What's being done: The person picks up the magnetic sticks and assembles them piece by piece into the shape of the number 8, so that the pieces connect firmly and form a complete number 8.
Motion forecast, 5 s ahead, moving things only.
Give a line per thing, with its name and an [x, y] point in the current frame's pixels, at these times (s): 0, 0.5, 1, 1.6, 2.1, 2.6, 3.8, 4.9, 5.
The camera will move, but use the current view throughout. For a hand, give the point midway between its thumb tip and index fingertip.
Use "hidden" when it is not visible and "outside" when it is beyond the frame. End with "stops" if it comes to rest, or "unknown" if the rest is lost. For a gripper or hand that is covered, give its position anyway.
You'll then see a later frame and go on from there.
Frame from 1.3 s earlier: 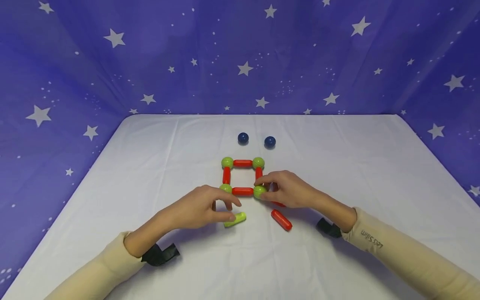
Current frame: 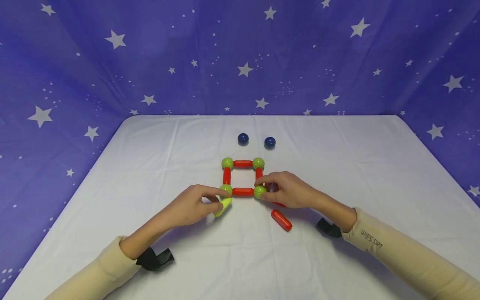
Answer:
blue magnetic ball: [243, 139] [243, 139] [243, 139] [243, 139] [243, 139] [243, 139] [243, 139] [235, 161] [233, 171]
left hand: [224, 204] [222, 205] [222, 204] [226, 205] [224, 198] [229, 152] [244, 139] [235, 163] [233, 172]

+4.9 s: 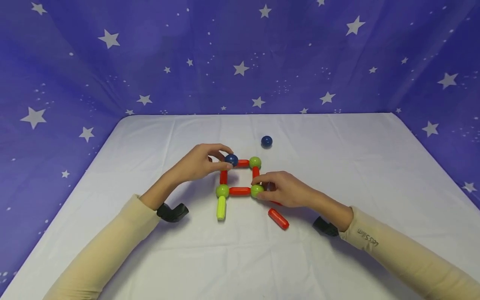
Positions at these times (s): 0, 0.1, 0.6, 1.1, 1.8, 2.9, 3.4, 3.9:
blue magnetic ball: [231, 161] [230, 170] [221, 215] [222, 226] stops
left hand: [231, 162] [230, 172] [222, 216] [222, 229] stops
right hand: [253, 194] [253, 193] [253, 194] [253, 193] [253, 194] [266, 198] [275, 221] [274, 225]

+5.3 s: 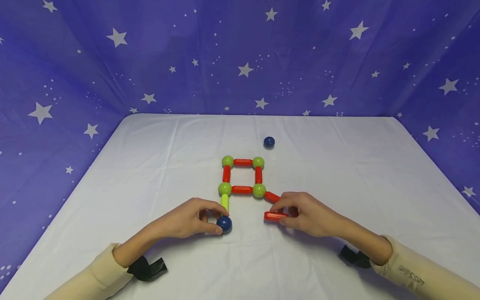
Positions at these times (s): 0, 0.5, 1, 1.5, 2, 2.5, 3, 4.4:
red magnetic stick: [276, 217] [251, 221] [244, 222] stops
blue magnetic ball: [269, 142] [269, 142] [269, 142] [269, 142] [269, 142] [269, 142] [268, 143] [266, 200]
right hand: [273, 219] [249, 224] [242, 225] [242, 227] [255, 192] [271, 144] [268, 140] [265, 203]

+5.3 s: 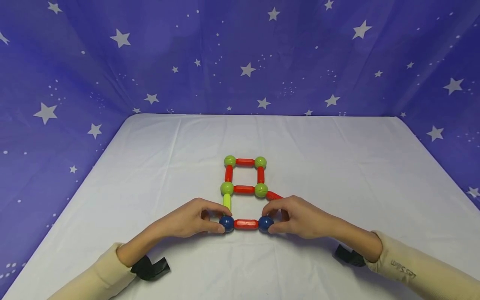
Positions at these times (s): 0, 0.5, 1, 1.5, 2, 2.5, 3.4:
red magnetic stick: [277, 198] [277, 198] [277, 198] [276, 200] [274, 203] [269, 204] [265, 206]
right hand: [264, 228] [265, 227] [277, 202] [272, 204] [268, 204] [261, 205] [259, 205]

